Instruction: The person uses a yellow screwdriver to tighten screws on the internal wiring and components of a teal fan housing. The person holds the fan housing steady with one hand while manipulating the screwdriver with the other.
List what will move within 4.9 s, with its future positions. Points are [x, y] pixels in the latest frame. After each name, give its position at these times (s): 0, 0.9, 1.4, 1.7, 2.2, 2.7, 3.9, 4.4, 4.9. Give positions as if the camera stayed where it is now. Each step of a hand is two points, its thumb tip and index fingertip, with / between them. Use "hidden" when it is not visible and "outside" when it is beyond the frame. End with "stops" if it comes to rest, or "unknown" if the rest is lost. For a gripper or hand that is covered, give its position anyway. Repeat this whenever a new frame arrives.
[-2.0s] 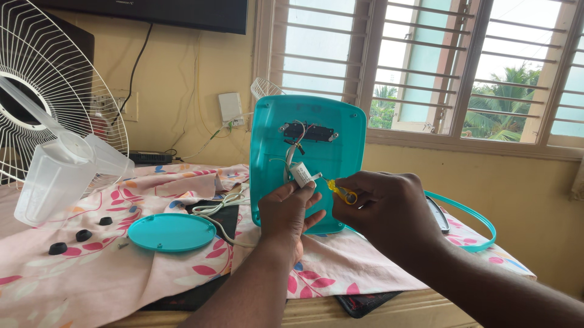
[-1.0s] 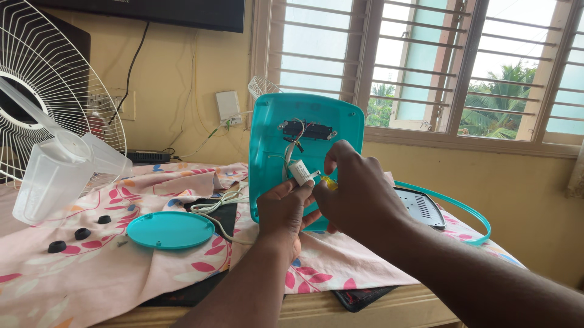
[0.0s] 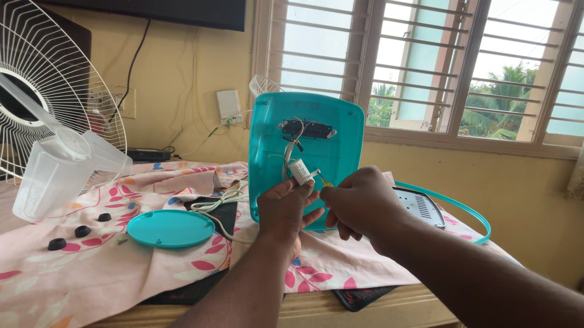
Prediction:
right hand: [325, 194]/[331, 215] [339, 171]/[332, 181] [326, 185]/[331, 204] [333, 183]/[326, 193] [333, 186]/[328, 183] [334, 175]/[331, 188] [326, 186]/[333, 200] [328, 182]/[327, 189] [330, 172]/[322, 192]

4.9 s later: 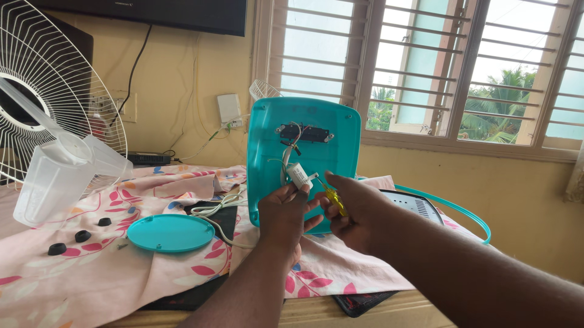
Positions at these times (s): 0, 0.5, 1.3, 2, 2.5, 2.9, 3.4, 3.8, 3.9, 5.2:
yellow screwdriver: [332, 195] [326, 189] [345, 210] [337, 194] [332, 192] [329, 191] [326, 190] [323, 189] [327, 192] [336, 189]
right hand: [331, 177]/[323, 196] [322, 184]/[323, 188] [345, 200]/[329, 208] [337, 205]/[356, 211] [332, 202]/[342, 202] [331, 201]/[340, 203] [328, 193]/[328, 197] [326, 195]/[326, 200] [330, 191]/[334, 199] [336, 192]/[344, 200]

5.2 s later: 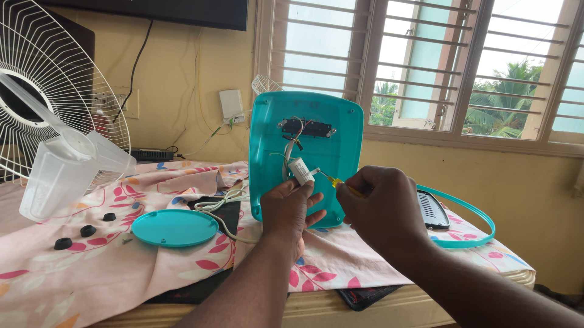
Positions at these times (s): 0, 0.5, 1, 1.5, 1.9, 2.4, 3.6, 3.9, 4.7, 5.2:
yellow screwdriver: [339, 184] [333, 184] [333, 186] [334, 182] [335, 182] [332, 183] [330, 182] [333, 187] [348, 193] [346, 186]
left hand: [311, 182]/[313, 178] [299, 181]/[298, 183] [316, 188]/[306, 154] [313, 194]/[283, 140] [312, 191]/[270, 133] [261, 177]/[226, 150] [259, 189]/[264, 182] stops
right hand: [340, 187]/[347, 196] [337, 185]/[344, 199] [336, 188]/[344, 203] [337, 183]/[343, 197] [337, 185]/[344, 198] [332, 182]/[341, 198] [330, 183]/[327, 200] [337, 187]/[333, 189] [339, 198]/[347, 192] [336, 191]/[343, 183]

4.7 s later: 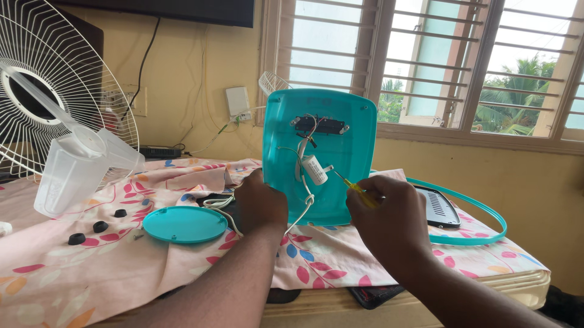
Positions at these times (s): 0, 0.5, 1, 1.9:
right hand: [350, 196]/[357, 190] [347, 188]/[353, 180] [344, 188]/[350, 180] [345, 184]/[351, 185]

